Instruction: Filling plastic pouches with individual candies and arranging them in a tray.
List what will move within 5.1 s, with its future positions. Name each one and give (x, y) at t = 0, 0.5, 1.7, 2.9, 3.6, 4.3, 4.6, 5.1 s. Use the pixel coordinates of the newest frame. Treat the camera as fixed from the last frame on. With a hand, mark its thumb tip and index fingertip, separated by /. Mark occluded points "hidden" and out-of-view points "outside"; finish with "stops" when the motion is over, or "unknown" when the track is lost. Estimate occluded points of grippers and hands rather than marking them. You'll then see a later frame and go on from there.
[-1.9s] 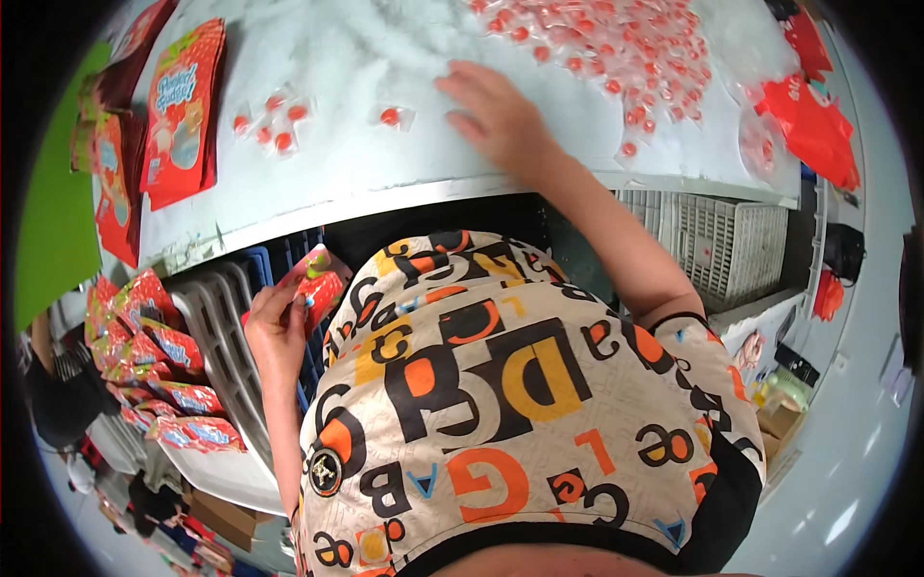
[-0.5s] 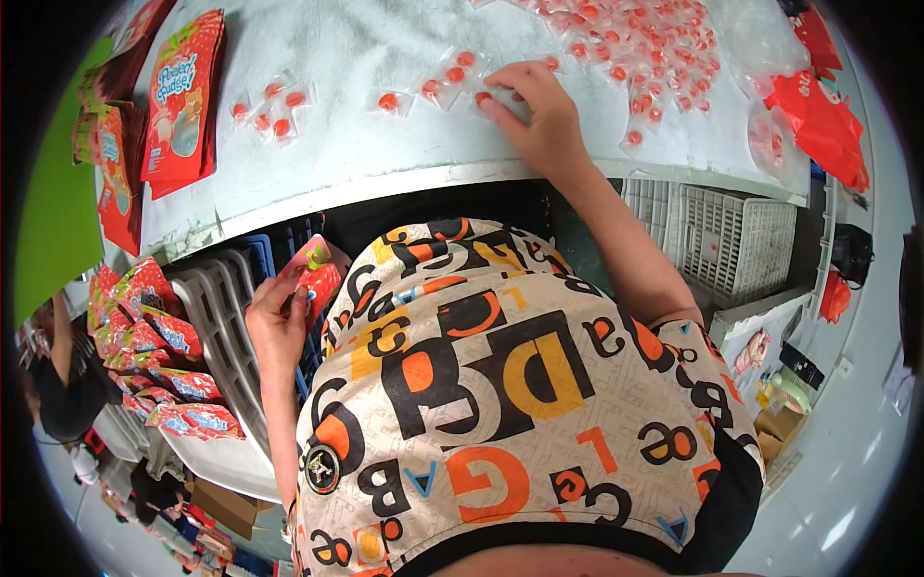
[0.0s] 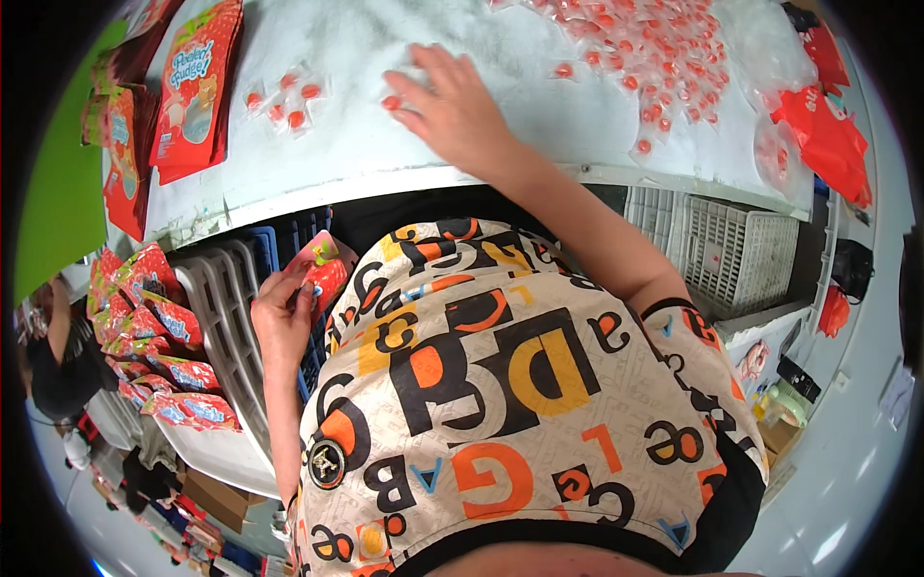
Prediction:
handful of wrapped red candies: (284, 104) (284, 104) (284, 104) (284, 104) (284, 104) (301, 87) stops
left hand: (303, 285)/(301, 280) (300, 286)/(299, 280) (304, 284)/(304, 274) (307, 285)/(310, 272) (319, 285)/(321, 271) (314, 288)/(317, 274) stops
right hand: (398, 116)/(393, 77) (528, 67)/(527, 44) (609, 97)/(609, 84) (561, 96)/(558, 77) (389, 131)/(387, 73) (362, 93)/(358, 44) (645, 134)/(675, 112) (599, 107)/(611, 83)

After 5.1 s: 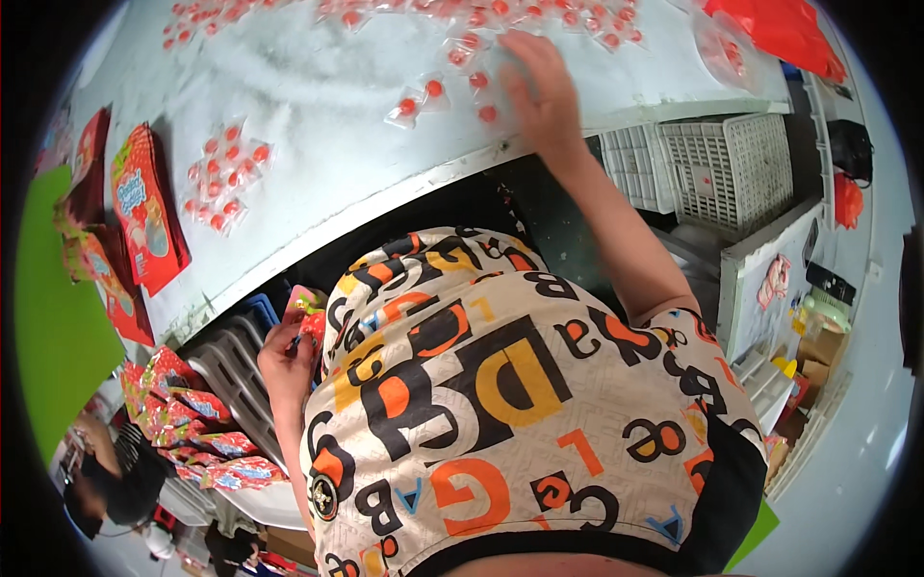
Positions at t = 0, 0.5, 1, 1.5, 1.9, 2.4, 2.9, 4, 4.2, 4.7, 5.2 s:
red Peeled Fudge pouch: (303, 317) (304, 317) (311, 317) (311, 315) (314, 319) (318, 327) (273, 346) (200, 285) (198, 271) (197, 205) (205, 199)
handful of wrapped red candies: (224, 176) (224, 176) (224, 176) (224, 176) (224, 176) (222, 178) (233, 178) (234, 167) (215, 127) (172, 135) (189, 153)
left hand: (303, 338)/(303, 326) (302, 338)/(302, 325) (308, 337)/(308, 324) (309, 337)/(310, 323) (314, 334)/(314, 321) (321, 343)/(317, 329) (267, 369)/(263, 360) (197, 306)/(185, 294) (196, 281)/(183, 270) (184, 219)/(172, 207) (194, 211)/(181, 198)
right hand: (499, 76)/(500, 46) (472, 115)/(472, 87) (451, 84)/(439, 70) (363, 162)/(349, 101) (362, 89)/(356, 56) (311, 213)/(260, 141) (276, 201)/(233, 157) (255, 163)/(243, 155) (200, 140)/(206, 138) (145, 106)/(152, 131) (149, 145)/(169, 137)

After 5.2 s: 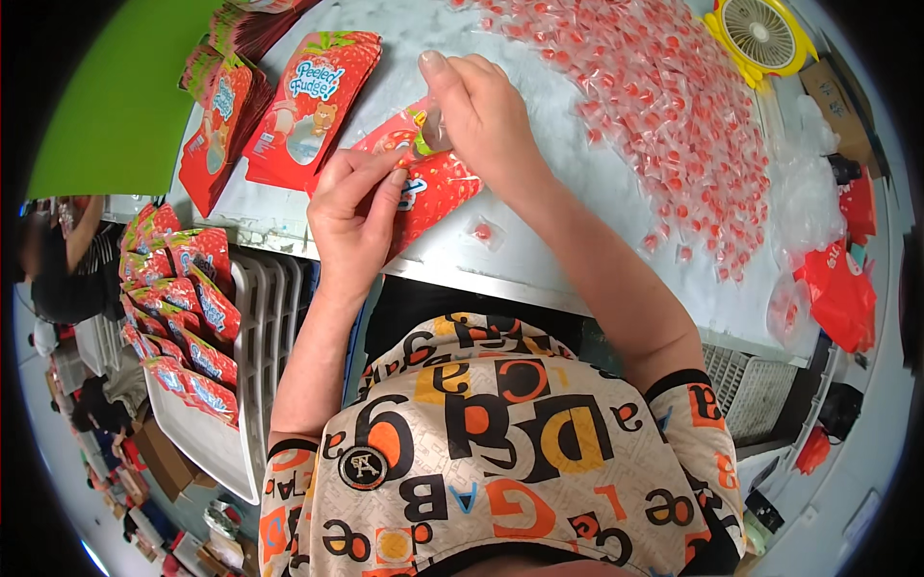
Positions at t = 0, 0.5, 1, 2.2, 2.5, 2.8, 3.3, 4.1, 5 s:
red Peeled Fudge pouch: (419, 173) (408, 173) (427, 185) (254, 227) (329, 203) (409, 159) (434, 149) (416, 105) (499, 175)
left hand: (398, 171)/(401, 150) (382, 168)/(380, 144) (403, 181)/(402, 157) (234, 248)/(225, 238) (302, 204)/(294, 184) (377, 149)/(377, 124) (407, 135)/(409, 110) (375, 130)/(370, 116) (488, 172)/(493, 148)
right hand: (420, 81)/(432, 91) (415, 86)/(438, 85) (473, 49)/(460, 28) (370, 174)/(363, 162) (407, 83)/(405, 90) (406, 95)/(433, 90) (455, 28)/(469, 45) (670, 221)/(672, 212) (530, 184)/(537, 164)

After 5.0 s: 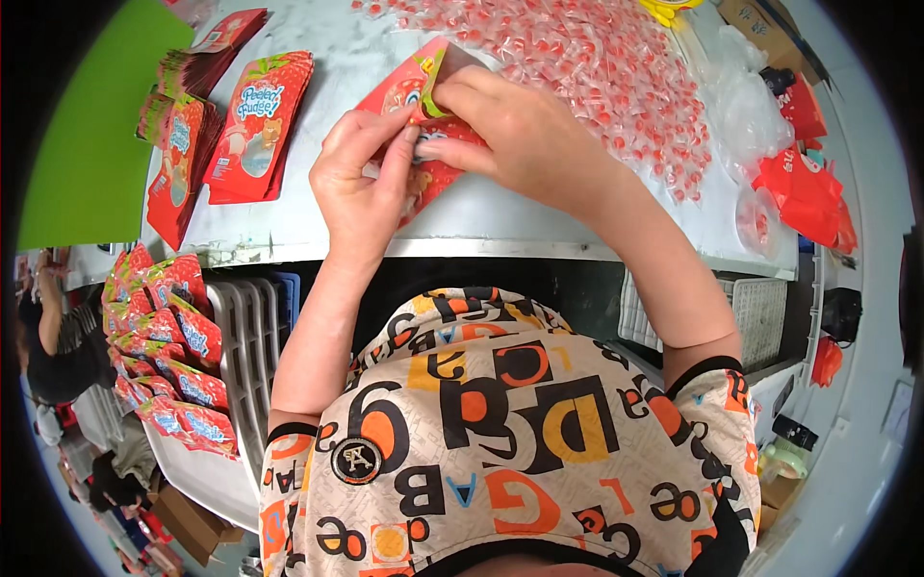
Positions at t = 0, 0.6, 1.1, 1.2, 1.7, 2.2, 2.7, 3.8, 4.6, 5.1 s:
red Peeled Fudge pouch: (422, 130) (461, 180) (436, 176) (421, 168) (438, 195) (451, 218) (451, 215) (289, 266) (150, 414) (152, 381)
left hand: (413, 133)/(412, 111) (446, 154)/(461, 146) (396, 157)/(410, 136) (369, 152)/(385, 136) (393, 165)/(401, 153) (434, 187)/(437, 176) (403, 190)/(407, 190) (218, 280)/(228, 268) (153, 414)/(149, 409) (121, 370)/(114, 363)
right hand: (448, 128)/(451, 111) (471, 243)/(499, 221) (482, 235)/(477, 211) (498, 194)/(481, 163) (484, 178)/(466, 143) (448, 201)/(465, 181) (489, 187)/(504, 182) (319, 202)/(335, 202) (444, 177)/(439, 180) (498, 224)/(489, 228)

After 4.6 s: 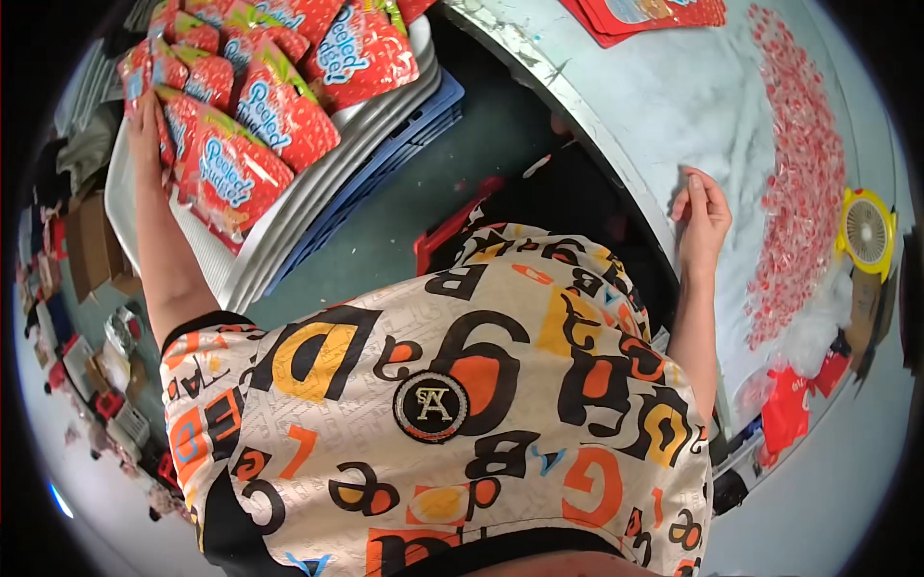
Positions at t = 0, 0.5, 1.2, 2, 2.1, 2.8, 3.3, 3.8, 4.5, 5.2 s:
red Peeled Fudge pouch: (146, 98) (220, 41) hidden hidden hidden hidden hidden hidden hidden hidden
left hand: (149, 100)/(149, 91) outside (616, 114)/(638, 94) (628, 106)/(647, 88) (628, 107)/(647, 87) (625, 107)/(645, 86) (625, 105)/(645, 84) (625, 107)/(643, 85) (619, 102)/(642, 82) (620, 102)/(640, 76)
right hand: (694, 178)/(682, 171) (690, 248)/(677, 239) (666, 256)/(698, 249) (677, 245)/(701, 248) (679, 246)/(702, 248) (679, 249)/(703, 251) (687, 252)/(711, 254) (687, 252)/(712, 257) (685, 254)/(709, 256) (687, 261)/(711, 262)

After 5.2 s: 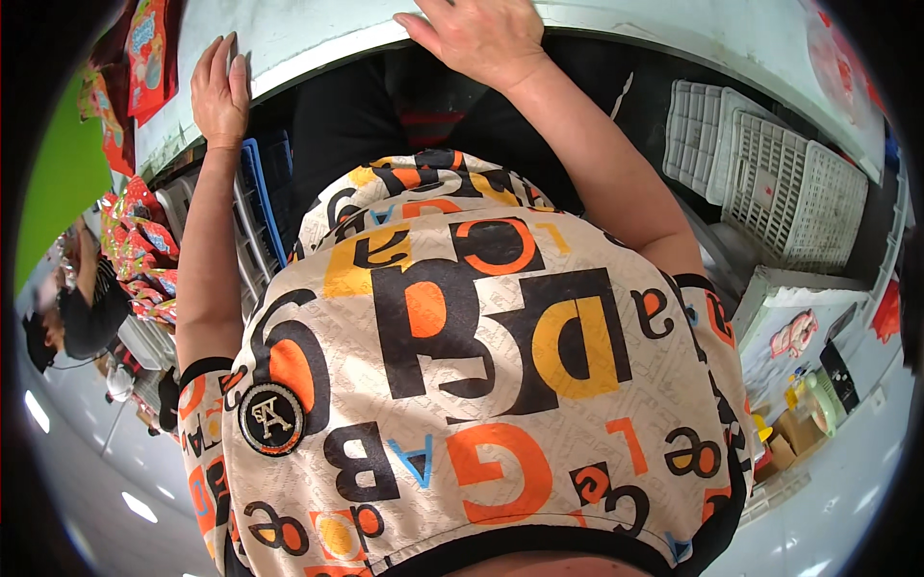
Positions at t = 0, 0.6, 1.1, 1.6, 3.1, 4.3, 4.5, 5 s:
right hand: (408, 16)/outside (403, 16)/outside (407, 15)/outside (414, 18)/outside (429, 3)/outside (415, 12)/outside (419, 4)/outside (394, 132)/(379, 131)

